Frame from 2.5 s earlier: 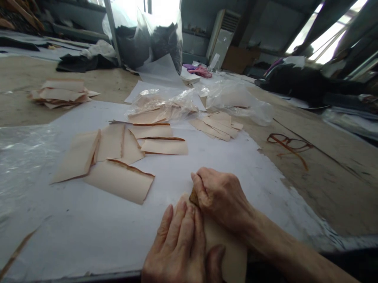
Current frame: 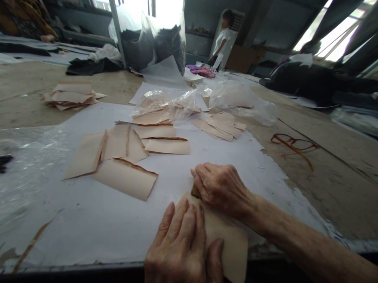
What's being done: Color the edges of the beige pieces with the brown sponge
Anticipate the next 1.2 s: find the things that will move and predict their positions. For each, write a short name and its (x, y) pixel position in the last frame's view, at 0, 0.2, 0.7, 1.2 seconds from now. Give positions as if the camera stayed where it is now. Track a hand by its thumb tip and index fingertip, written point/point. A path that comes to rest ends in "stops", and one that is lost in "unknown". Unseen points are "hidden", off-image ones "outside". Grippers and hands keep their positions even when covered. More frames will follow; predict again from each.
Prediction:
brown sponge: (196, 191) (205, 185) (204, 189) (198, 188)
right hand: (194, 174)/(198, 181) (198, 169)/(204, 177) (200, 172)/(205, 179) (194, 173)/(201, 180)

